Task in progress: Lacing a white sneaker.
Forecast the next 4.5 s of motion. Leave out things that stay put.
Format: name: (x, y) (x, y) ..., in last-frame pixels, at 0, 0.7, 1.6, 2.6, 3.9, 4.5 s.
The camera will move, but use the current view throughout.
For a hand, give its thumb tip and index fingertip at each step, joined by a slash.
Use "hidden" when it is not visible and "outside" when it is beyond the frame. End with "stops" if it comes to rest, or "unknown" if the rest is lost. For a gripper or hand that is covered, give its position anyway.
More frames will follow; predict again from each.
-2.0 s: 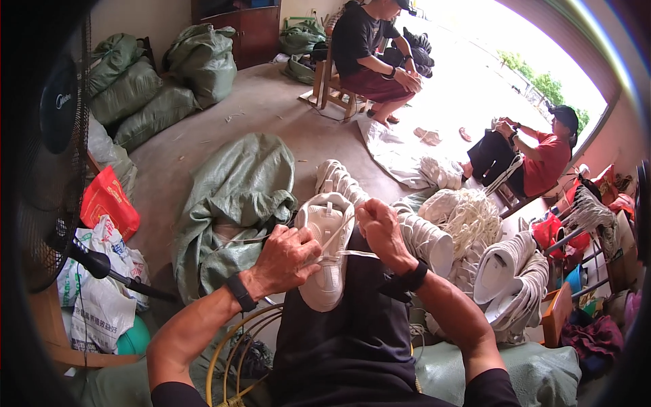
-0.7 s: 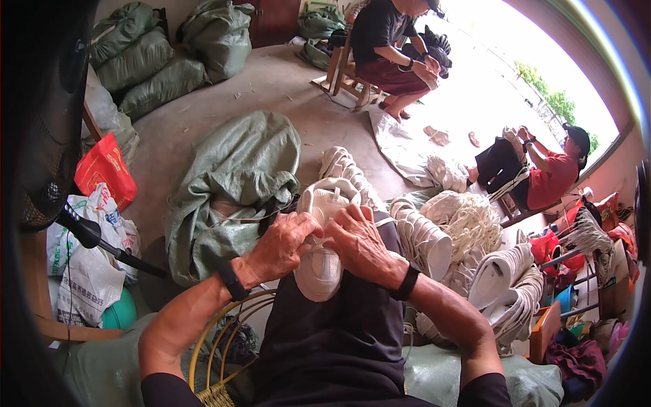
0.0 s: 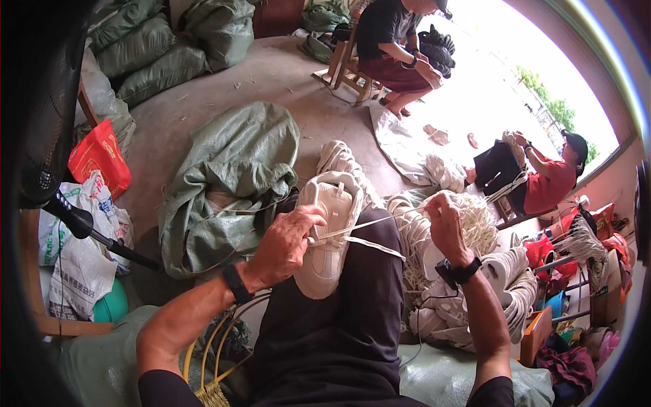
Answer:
white shoelace: (338, 235) (335, 237) (346, 236) (362, 244) (335, 237) (332, 241)
left hand: (309, 240)/(322, 227) (298, 232)/(303, 238) (322, 259)/(308, 249) (353, 243)/(353, 233) (96, 176)/(101, 169) (69, 198)/(73, 194)
right hand: (431, 205)/(434, 206) (425, 224)/(427, 225) (456, 224)/(455, 221) (536, 202)/(526, 185) (556, 243)/(555, 237) (491, 230)/(487, 225)

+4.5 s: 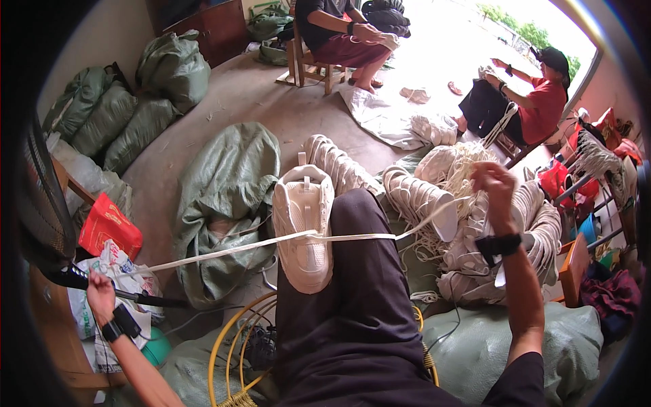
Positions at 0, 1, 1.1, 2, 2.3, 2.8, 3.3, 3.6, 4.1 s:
left hand: (90, 271)/(92, 267) (134, 251)/(135, 239) (172, 237)/(174, 226) (280, 236)/(279, 239) (280, 239)/(278, 242) (289, 233)/(285, 232) (290, 235)/(286, 233) (299, 224)/(293, 227) (306, 201)/(298, 205)
right hand: (481, 173)/(474, 169) (335, 228)/(339, 227) (335, 227)/(340, 227) (326, 224)/(334, 226) (328, 225)/(334, 227) (331, 232)/(333, 228) (324, 233)/(328, 228) (325, 228)/(329, 226) (288, 184)/(294, 183)

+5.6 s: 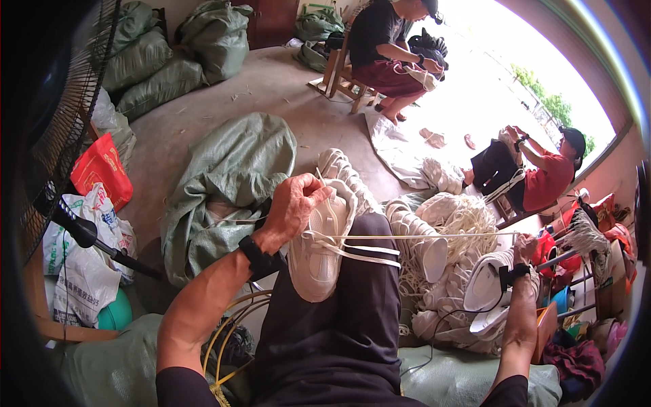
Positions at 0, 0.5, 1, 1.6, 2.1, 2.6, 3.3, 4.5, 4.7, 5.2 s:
white shoelace: (336, 241) (335, 240) (334, 240) (331, 241) (332, 241) (332, 241) (335, 243) (329, 240) (318, 245) (298, 261)
left hand: (331, 191)/(324, 195) (324, 242)/(325, 232) (315, 253)/(308, 247) (305, 237)/(306, 245) (303, 229)/(305, 236) (306, 231)/(311, 240) (327, 223)/(338, 210) (181, 144)/(178, 145) (141, 148)/(138, 149) (93, 174)/(88, 174)
right hand: (520, 234)/(521, 236) (511, 236)/(510, 238) (507, 244)/(506, 246) (501, 249)/(498, 249) (506, 253)/(505, 253) (515, 255)/(514, 255) (373, 258)/(374, 260) (373, 262)/(378, 261) (365, 263)/(367, 257) (367, 254)/(366, 245)

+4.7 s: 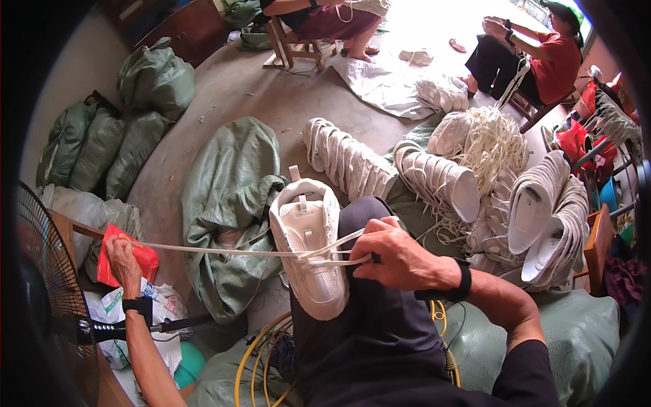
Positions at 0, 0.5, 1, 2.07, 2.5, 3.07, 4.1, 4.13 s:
left hand: (126, 243)/(125, 245) (111, 276)/(107, 279) (168, 249)/(165, 244) (251, 240)/(244, 242) (276, 244)/(289, 245) (149, 283)/(151, 283) (165, 280)/(165, 274) (173, 271)/(173, 263)
right hand: (360, 270)/(360, 261) (363, 253)/(356, 244) (401, 218)/(410, 223) (540, 150)/(533, 142) (548, 158)/(544, 154) (424, 184)/(420, 182) (339, 243)/(349, 244) (339, 243)/(347, 244)

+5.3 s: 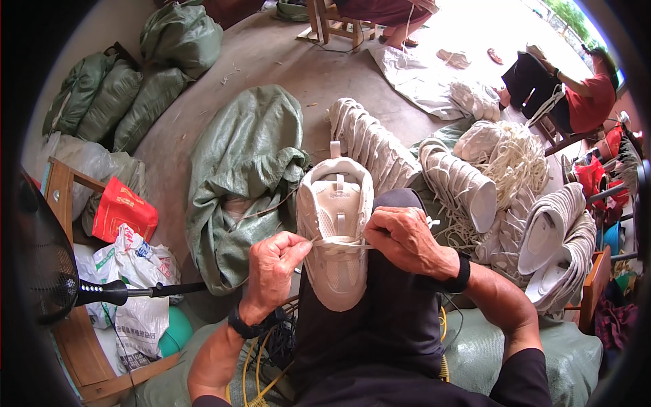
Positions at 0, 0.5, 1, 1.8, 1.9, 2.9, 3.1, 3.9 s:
white shoelace: (336, 244) (337, 242) (340, 246) (328, 249) (328, 249) (362, 231) (360, 235) (341, 235)
left hand: (306, 244)/(305, 249) (313, 235)/(319, 215) (334, 226)/(328, 231) (315, 188)/(319, 189) (314, 187)/(318, 189) (320, 186)/(324, 191) (320, 182)/(326, 188) (219, 179)/(226, 179)
right hand: (372, 235)/(378, 234) (367, 238)/(368, 223) (361, 232)/(371, 231) (335, 246)/(328, 233) (339, 246)/(332, 233) (572, 194)/(572, 197) (520, 192)/(520, 189) (403, 224)/(405, 227)

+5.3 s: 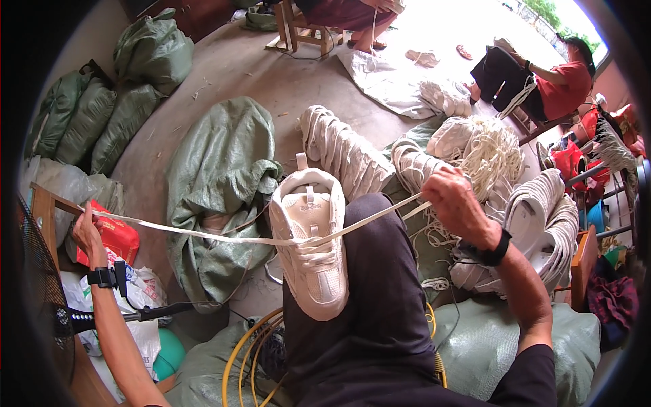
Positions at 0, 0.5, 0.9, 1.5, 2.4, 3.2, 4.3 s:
left hand: (86, 204)/(94, 213) (84, 223)/(89, 226) (62, 216)/(66, 214) (124, 202)/(133, 201) (258, 236)/(264, 243) (277, 253)/(280, 269) (287, 248)/(294, 234)
right hand: (428, 195)/(429, 197) (521, 174)/(523, 177) (547, 180)/(543, 180) (450, 175)/(450, 174) (350, 230)/(354, 232) (347, 235)/(350, 234) (348, 238)/(350, 228)

